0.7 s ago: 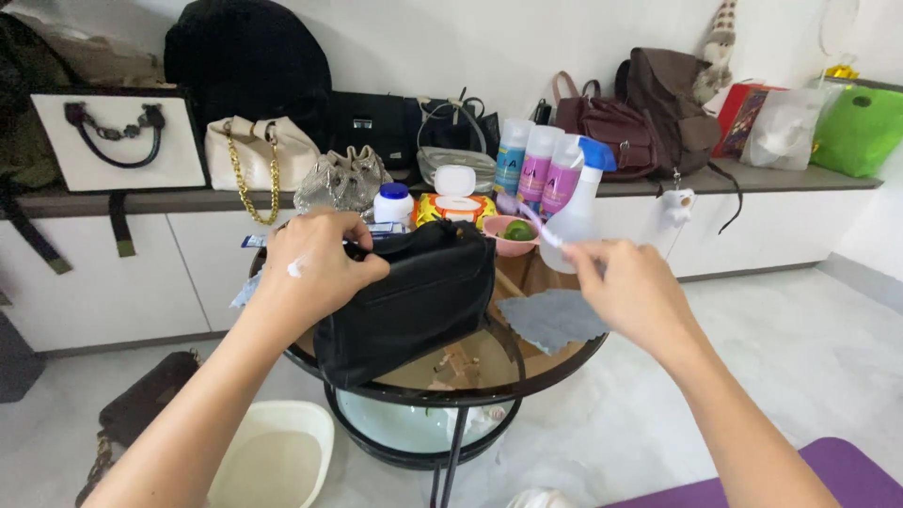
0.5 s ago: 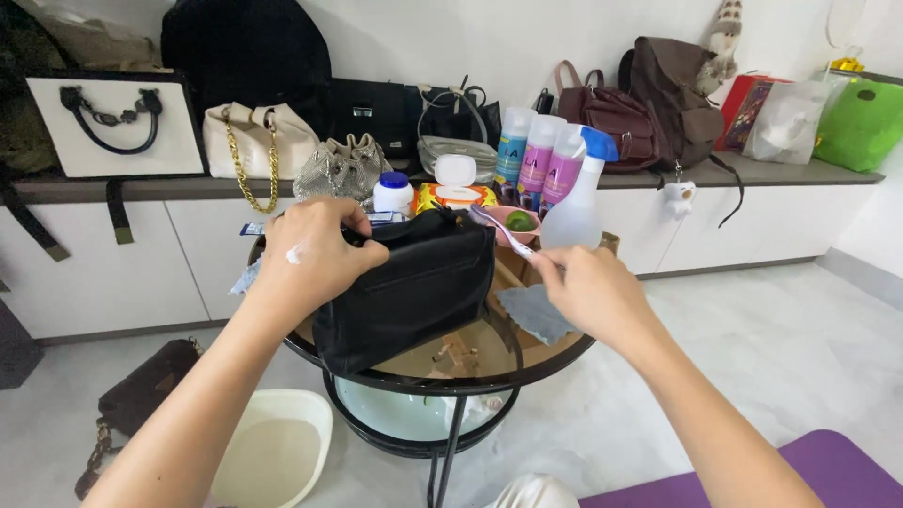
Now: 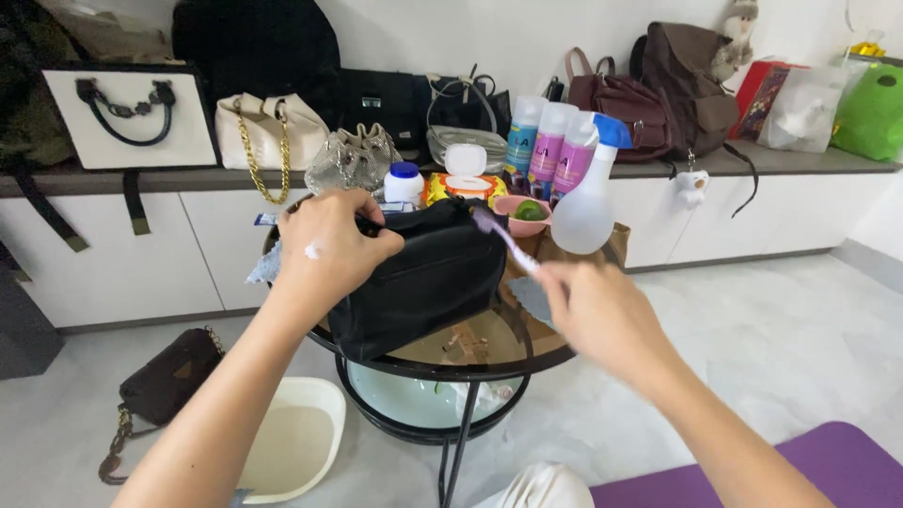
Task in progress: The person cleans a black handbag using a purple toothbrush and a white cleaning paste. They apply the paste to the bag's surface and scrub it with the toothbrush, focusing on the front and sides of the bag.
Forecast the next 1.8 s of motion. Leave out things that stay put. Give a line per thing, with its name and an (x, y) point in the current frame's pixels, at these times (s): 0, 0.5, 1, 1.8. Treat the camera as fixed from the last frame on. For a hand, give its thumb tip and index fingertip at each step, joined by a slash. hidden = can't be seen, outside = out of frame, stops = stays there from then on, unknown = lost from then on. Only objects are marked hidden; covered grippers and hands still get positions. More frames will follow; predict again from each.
purple toothbrush: (522, 258) (522, 251) (460, 299) (466, 295)
left hand: (385, 240)/(379, 234) (383, 239)/(379, 232) (391, 238)/(373, 233) (364, 212)/(369, 189)
right hand: (546, 279)/(539, 280) (537, 276)/(542, 275) (489, 327)/(479, 320) (494, 322)/(482, 310)

